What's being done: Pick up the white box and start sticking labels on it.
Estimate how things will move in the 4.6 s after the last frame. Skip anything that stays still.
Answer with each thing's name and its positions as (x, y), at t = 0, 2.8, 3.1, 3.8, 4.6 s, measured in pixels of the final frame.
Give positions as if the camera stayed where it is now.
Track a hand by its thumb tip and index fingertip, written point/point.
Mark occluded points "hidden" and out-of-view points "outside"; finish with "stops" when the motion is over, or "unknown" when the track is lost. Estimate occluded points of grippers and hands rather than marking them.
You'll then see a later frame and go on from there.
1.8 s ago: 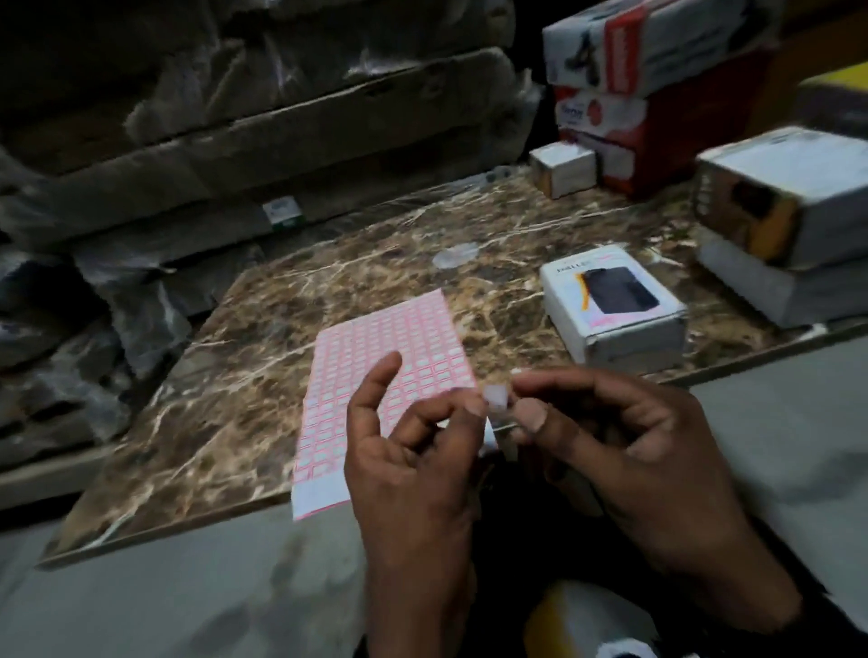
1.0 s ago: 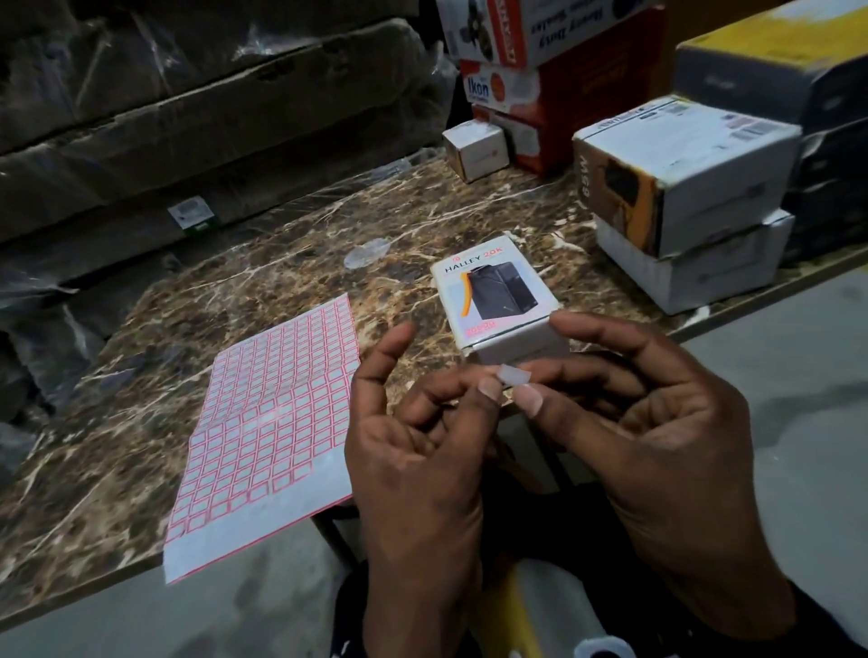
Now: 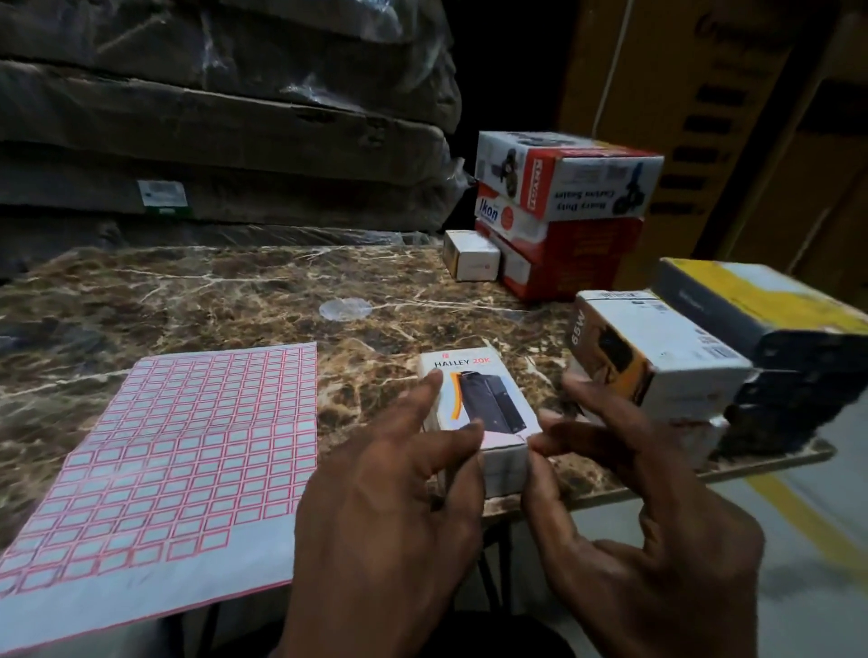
small red-bordered label: (526, 441) hidden (504, 447) stops

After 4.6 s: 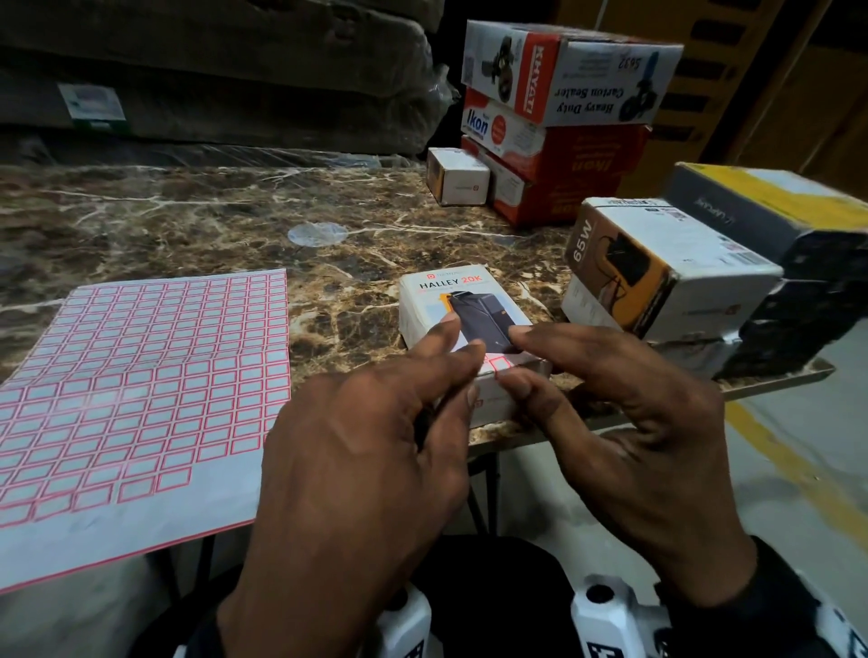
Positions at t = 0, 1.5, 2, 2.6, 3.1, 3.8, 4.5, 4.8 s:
white Halley power bank box: (465, 330) (467, 334) (486, 311) (714, 161) (731, 192) (719, 195) stops
small red-bordered label: (499, 365) (502, 361) (527, 343) outside outside hidden hidden hidden
left hand: (479, 401)/(493, 345) (474, 419)/(481, 332) (483, 399)/(504, 331) (817, 140)/(836, 41) (833, 202)/(855, 102) outside/(381, 19) (409, 63)/(426, 150) (428, 75)/(440, 157)
right hand: (516, 382)/(521, 343) (526, 392)/(547, 334) (562, 402)/(595, 320) (853, 243)/outside (863, 269)/outside (492, 34)/(495, 22) (531, 75)/(486, 140) (521, 76)/(479, 139)

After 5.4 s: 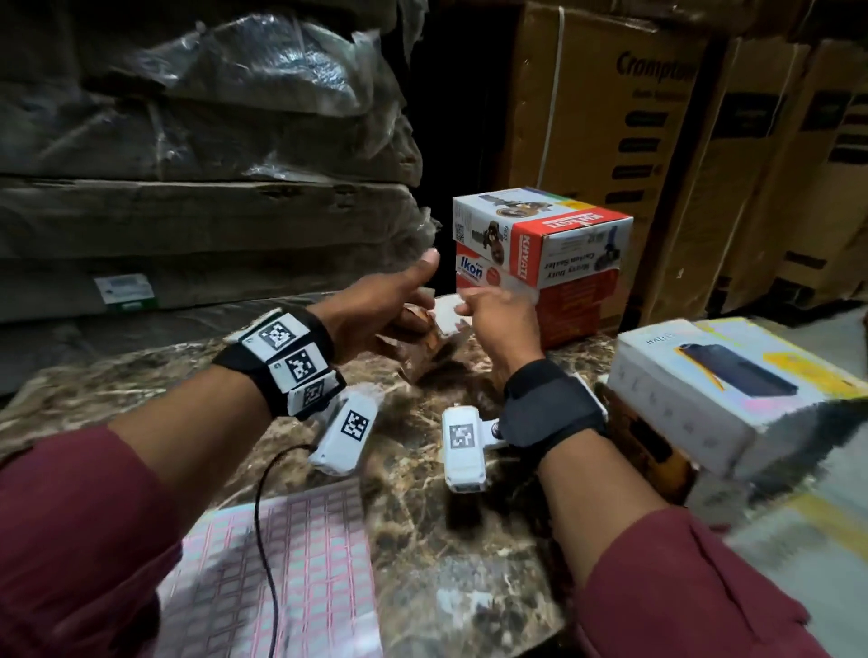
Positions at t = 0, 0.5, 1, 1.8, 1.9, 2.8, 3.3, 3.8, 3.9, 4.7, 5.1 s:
white Halley power bank box: (439, 330) (441, 407) (447, 440) (504, 486) (494, 486) (535, 526) stops
sheet of red-bordered labels: (278, 577) (278, 577) (278, 577) (278, 577) (278, 577) (278, 577) (264, 645) (271, 641) (276, 635) (311, 631) (318, 626)
left hand: (437, 252)/(439, 312) (453, 392)/(432, 415) (388, 416)/(376, 450) (526, 528)/(473, 457) (548, 581)/(499, 497) outside outside outside outside outside outside
right hand: (464, 298)/(457, 303) (481, 398)/(486, 384) (428, 423)/(477, 445) (530, 466)/(500, 491) (551, 477)/(511, 501) (562, 628)/outside outside outside outside outside outside

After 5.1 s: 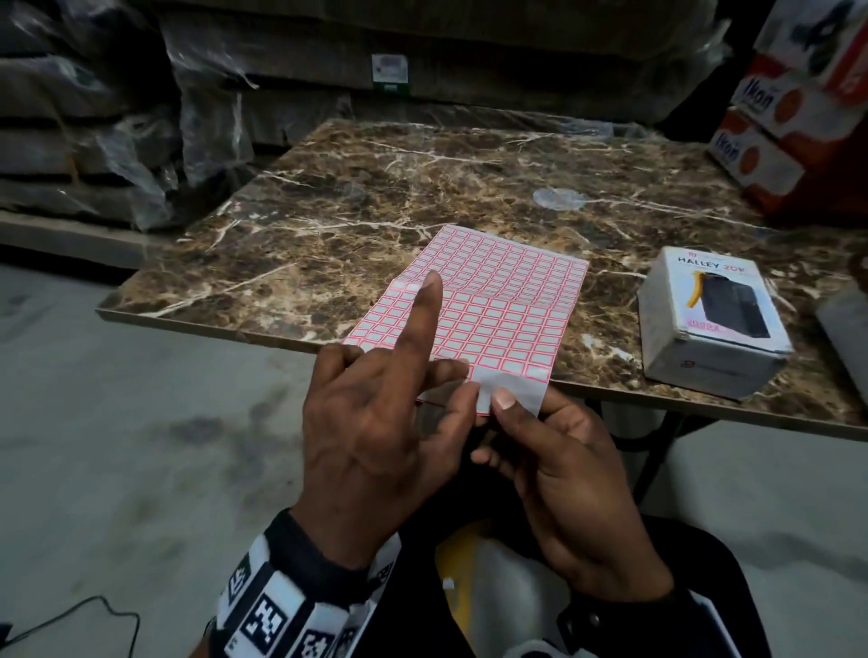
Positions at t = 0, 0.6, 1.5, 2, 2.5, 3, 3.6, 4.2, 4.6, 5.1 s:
white Halley power bank box: (712, 322) (712, 322) (712, 322) (712, 322) (705, 289) (694, 254) (687, 261) (668, 307) (663, 304) (662, 304)
sheet of red-bordered labels: (481, 312) (454, 301) (424, 310) stops
small red-bordered label: hidden (443, 334) (590, 307) (820, 369) (723, 333) (720, 281) (715, 289) (688, 347) stops
left hand: (475, 382)/(423, 285) (442, 328)/(393, 245) (572, 302)/(523, 250) (719, 343)/(711, 307) (694, 332)/(691, 287) (697, 292)/(695, 276) (715, 291)/(692, 283) (676, 363)/(675, 336) (671, 363)/(673, 336) (674, 371)/(668, 352)
right hand: (502, 402)/(476, 377) (505, 355)/(493, 342) (594, 327)/(599, 307) (837, 375)/(852, 363) (745, 352)/(746, 350) (748, 288)/(737, 290) (744, 313)/(730, 300) (708, 376)/(707, 353) (706, 375)/(706, 353) (703, 371)/(702, 362)

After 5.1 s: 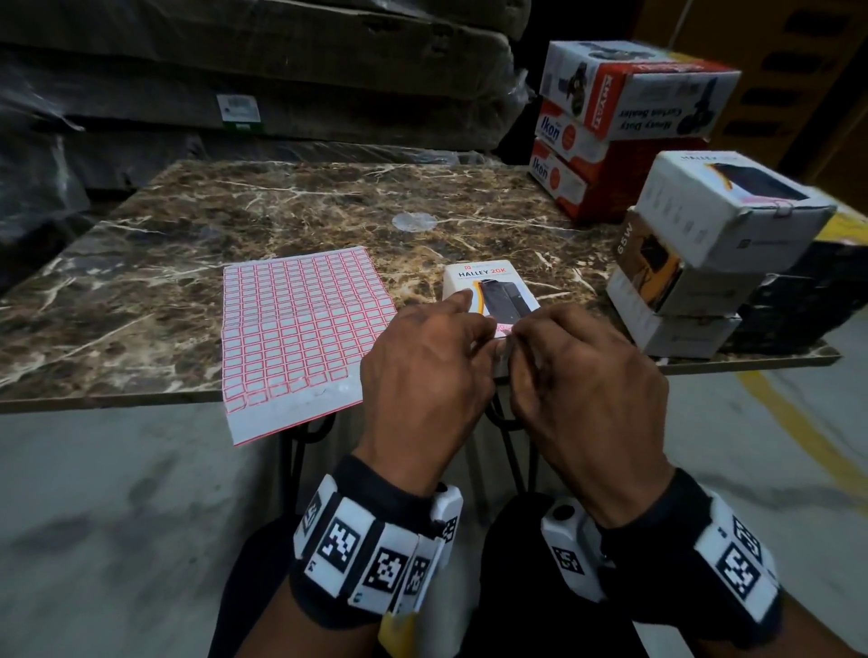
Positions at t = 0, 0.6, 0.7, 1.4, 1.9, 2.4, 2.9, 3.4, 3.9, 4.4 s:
white Halley power bank box: (490, 300) (486, 300) (486, 300) (493, 304) (493, 306) (493, 304) (493, 304) (491, 302) (501, 309) (507, 307)
left hand: (503, 351)/(498, 336) (505, 358)/(495, 343) (498, 360)/(494, 341) (487, 363)/(496, 324) (487, 362)/(496, 314) (494, 360)/(505, 297) (493, 363)/(505, 311) (497, 365)/(504, 299) (524, 373)/(490, 277) (463, 321)/(452, 273)
right hand: (520, 346)/(521, 339) (515, 360)/(522, 350) (513, 361)/(522, 348) (531, 326)/(514, 328) (522, 334)/(517, 329) (517, 343)/(514, 320) (519, 348)/(521, 311) (517, 340)/(516, 328) (540, 334)/(546, 301) (507, 361)/(532, 304)

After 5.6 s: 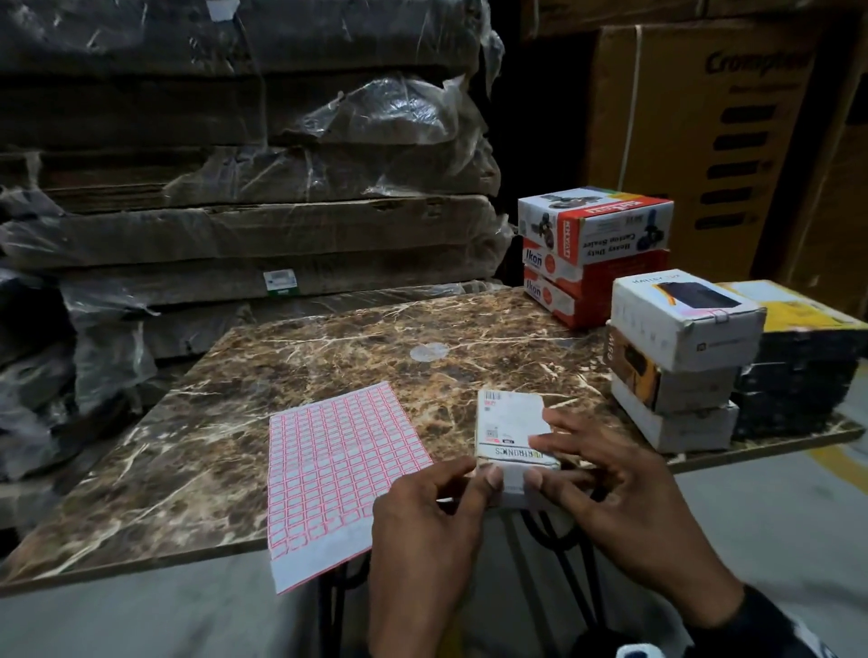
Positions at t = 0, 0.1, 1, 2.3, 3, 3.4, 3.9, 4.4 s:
white Halley power bank box: (515, 441) (514, 437) (515, 422) stops
sheet of red-bordered labels: (339, 475) (339, 475) (347, 480) (356, 509) (359, 496) (346, 464) stops
small red-bordered label: hidden hidden hidden (375, 553) (353, 540) (409, 488) (548, 447) (561, 440)
left hand: (497, 469)/(489, 456) (499, 476)/(481, 454) (336, 538)/(329, 520) (378, 560)/(376, 556) (347, 533)/(344, 548) (408, 487)/(402, 499) (542, 447)/(542, 451) (502, 429)/(494, 414)
right hand: (537, 489)/(532, 443) (536, 474)/(532, 439) (388, 518)/(378, 536) (402, 559)/(386, 547) (395, 541)/(391, 527) (456, 487)/(429, 549) (557, 464)/(555, 449) (562, 453)/(563, 439)

